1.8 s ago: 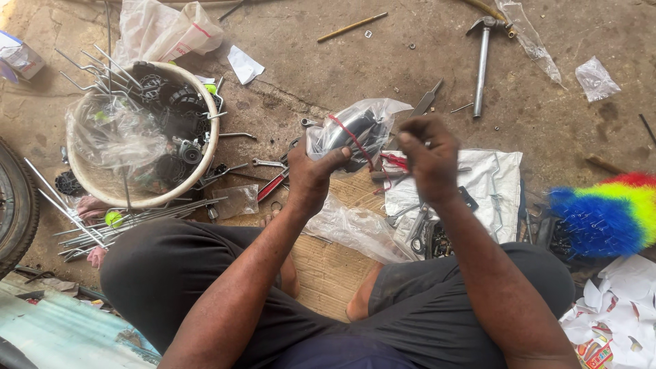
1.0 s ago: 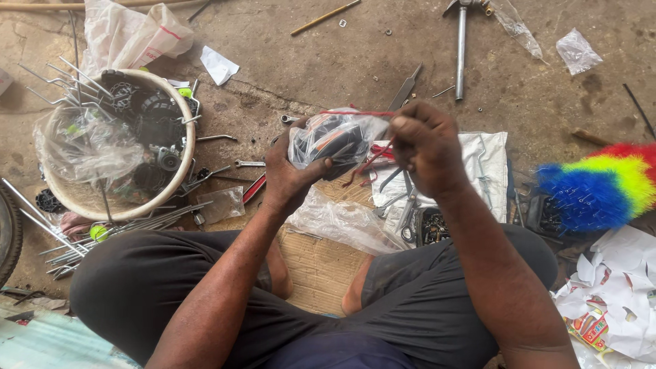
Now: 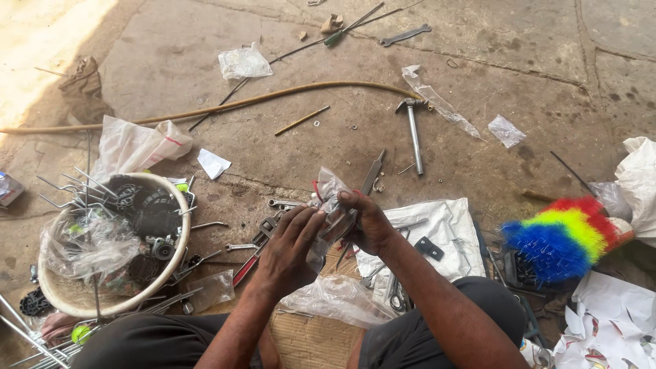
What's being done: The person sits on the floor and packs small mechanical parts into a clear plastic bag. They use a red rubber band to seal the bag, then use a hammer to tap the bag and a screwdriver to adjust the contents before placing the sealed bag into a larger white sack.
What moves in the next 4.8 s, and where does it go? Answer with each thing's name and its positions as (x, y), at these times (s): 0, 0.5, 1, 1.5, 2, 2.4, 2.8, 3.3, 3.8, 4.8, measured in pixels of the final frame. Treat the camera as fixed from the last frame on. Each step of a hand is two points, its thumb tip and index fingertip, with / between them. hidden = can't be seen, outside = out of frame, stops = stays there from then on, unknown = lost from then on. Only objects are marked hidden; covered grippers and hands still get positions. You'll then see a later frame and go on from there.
black part with red wire in clear plastic bag: (330, 213) (323, 222) (332, 222) (329, 227) (331, 230) (326, 236) (323, 233) (319, 233) (325, 232) (318, 231)
left hand: (320, 246)/(322, 210) (307, 220)/(318, 219) (335, 249)/(321, 202) (333, 243)/(320, 216) (328, 247)/(323, 226) (326, 257)/(320, 222) (322, 247)/(315, 222) (330, 245)/(322, 226) (329, 237)/(326, 221) (322, 236)/(324, 221)
right hand: (345, 195)/(329, 206) (334, 207)/(320, 190) (355, 179)/(347, 189) (369, 183)/(355, 182) (353, 197)/(356, 176) (338, 232)/(334, 229) (351, 228)/(342, 220) (328, 234)/(327, 231) (337, 217)/(329, 208) (331, 234)/(317, 223)

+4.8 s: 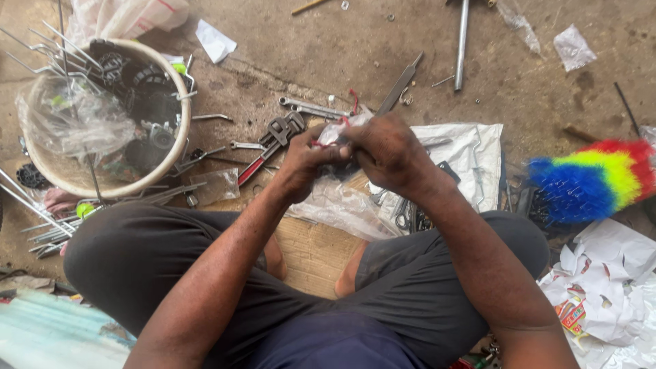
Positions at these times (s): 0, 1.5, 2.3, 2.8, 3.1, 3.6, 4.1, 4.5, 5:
black part with red wire in clear plastic bag: (339, 144) (330, 137) (335, 115) (326, 118) (345, 102) (486, 127) (599, 233) (635, 359) (614, 340)
torn white sticker backing paper: (602, 287) (602, 287) (602, 287) (602, 287) (602, 287) (602, 287) (602, 287) (602, 287) (543, 357)
left hand: (344, 150)/(345, 133) (332, 153)/(330, 134) (334, 123)/(334, 119) (321, 123)/(327, 122) (334, 108)/(342, 107) (473, 114)/(487, 117) (599, 201)/(599, 210) (648, 316)/(643, 328) (644, 324)/(640, 334)
right hand: (354, 149)/(341, 133) (338, 145)/(341, 116) (351, 96)/(354, 80) (358, 96)/(365, 80) (435, 94)/(441, 76) (641, 199)/outside outside outside outside

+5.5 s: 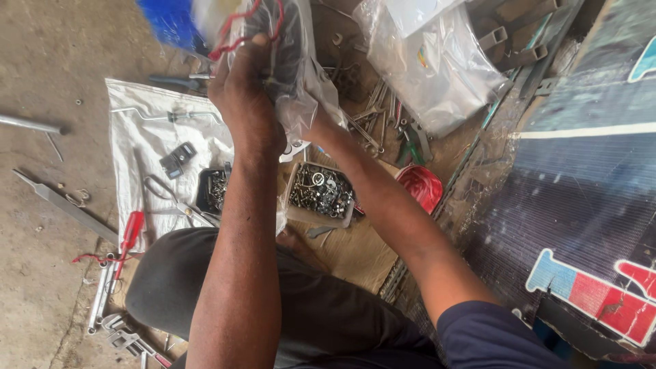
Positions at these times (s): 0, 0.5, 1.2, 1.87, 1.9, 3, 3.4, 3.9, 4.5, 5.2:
black part with red wire in clear plastic bag: (275, 49) (259, 50) (272, 51) (290, 52) (293, 52) (289, 58) (293, 73) (292, 73) (246, 67) (226, 74)
torn white sticker backing paper: (287, 56) (286, 70) (286, 70) (286, 70) (286, 70) hidden hidden hidden hidden hidden
large sticker sheet in clear plastic sleeve: (436, 67) (436, 67) (406, 14) (359, 62) (359, 62) (276, 62) (276, 62) (276, 62) (306, 81) (384, 76)
long silvery plastic packet: hidden hidden (428, 62) (428, 62) (428, 62) (406, 35) (436, 13) (429, 31) (423, 61) hidden
left hand: (255, 44)/(268, 45) (247, 46)/(258, 46) (262, 53)/(272, 52) (283, 52)/(286, 44) (283, 52)/(286, 44) (284, 56)/(286, 49) (292, 71)/(293, 66) (288, 71)/(289, 66) (239, 70)/(245, 65) (217, 72)/(224, 65)
right hand: (280, 120)/(280, 110) (399, 108)/(414, 82) (458, 31)/(457, 24) (304, 98)/(298, 82) (307, 96)/(301, 82) (383, 91)/(407, 71) (463, 20)/(466, 21) (447, 75)/(463, 55) (290, 112)/(296, 95) (466, 104)/(492, 86)

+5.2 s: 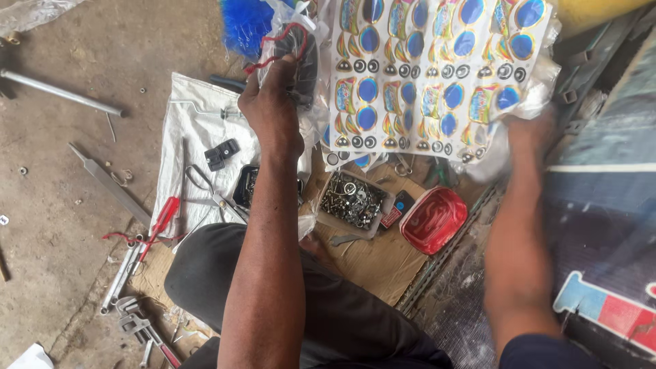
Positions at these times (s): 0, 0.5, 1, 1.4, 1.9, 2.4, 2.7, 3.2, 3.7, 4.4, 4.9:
black part with red wire in clear plastic bag: (291, 64) (278, 53) (284, 59) (281, 64) (292, 63) (286, 61) (286, 64) (287, 57) (174, 65) outside outside
torn white sticker backing paper: hidden hidden (350, 79) (476, 88) (440, 121) (468, 114) (480, 99) (405, 106) (366, 101) (310, 128) (253, 197)
large sticker sheet in clear plastic sleeve: (436, 80) (483, 58) stops
small sticker sheet with blue circles: (354, 158) (354, 158) (354, 158) (354, 158) (352, 135) (405, 108) (543, 85) (511, 105) (511, 105) hidden hidden
left hand: (285, 60)/(290, 55) (268, 57)/(278, 55) (276, 61)/(283, 56) (274, 66)/(281, 62) (286, 64)/(292, 61) (280, 66)/(287, 66) (280, 63)/(286, 61) (282, 61)/(287, 57) (162, 91)/(175, 79) outside outside
right hand: (506, 118)/(534, 103) (333, 95)/(347, 60) (370, 90)/(370, 72) (534, 92)/(551, 74) (350, 119)/(364, 87) (406, 109)/(407, 89) (571, 98)/(592, 73) (382, 108)/(380, 99) (342, 118)/(355, 122) (320, 110)/(343, 98) (323, 105)/(338, 93)

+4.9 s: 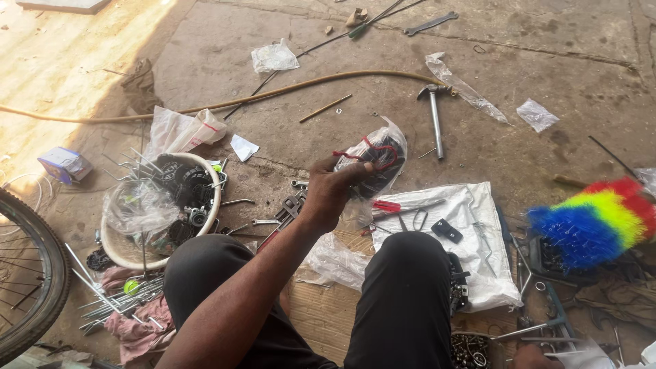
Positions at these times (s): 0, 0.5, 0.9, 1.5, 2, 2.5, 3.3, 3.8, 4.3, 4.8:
black part with red wire in clear plastic bag: (375, 162) (370, 159) (361, 158) (333, 144) (339, 161) (373, 193) (378, 195) (365, 190) stops
left hand: (366, 169)/(372, 163) (365, 169)/(366, 160) (356, 164)/(359, 159) (305, 143)/(329, 138) (309, 156)/(338, 158) (340, 173)/(364, 180) (352, 178)/(364, 191) (342, 166)/(360, 182) (335, 173)/(353, 183) (340, 171)/(355, 183)

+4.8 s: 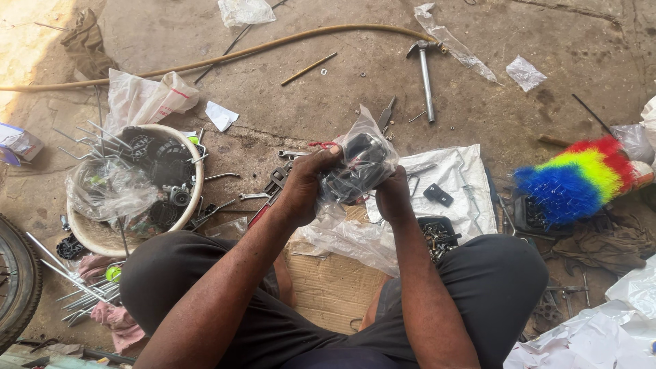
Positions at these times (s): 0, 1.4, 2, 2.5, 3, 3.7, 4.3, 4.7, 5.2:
black part with red wire in clear plastic bag: (359, 164) (350, 164) (348, 167) (344, 167) (343, 165) (342, 163) (351, 161) stops
left hand: (333, 149)/(348, 160) (327, 142)/(343, 160) (326, 145)/(342, 157) (320, 146)/(337, 159) (317, 145)/(337, 154) (318, 141)/(340, 150) (325, 141)/(343, 154) (324, 143)/(341, 149) (317, 138)/(333, 144)
right hand: (371, 170)/(368, 161) (362, 173)/(360, 164) (356, 180)/(351, 175) (352, 176)/(348, 172) stops

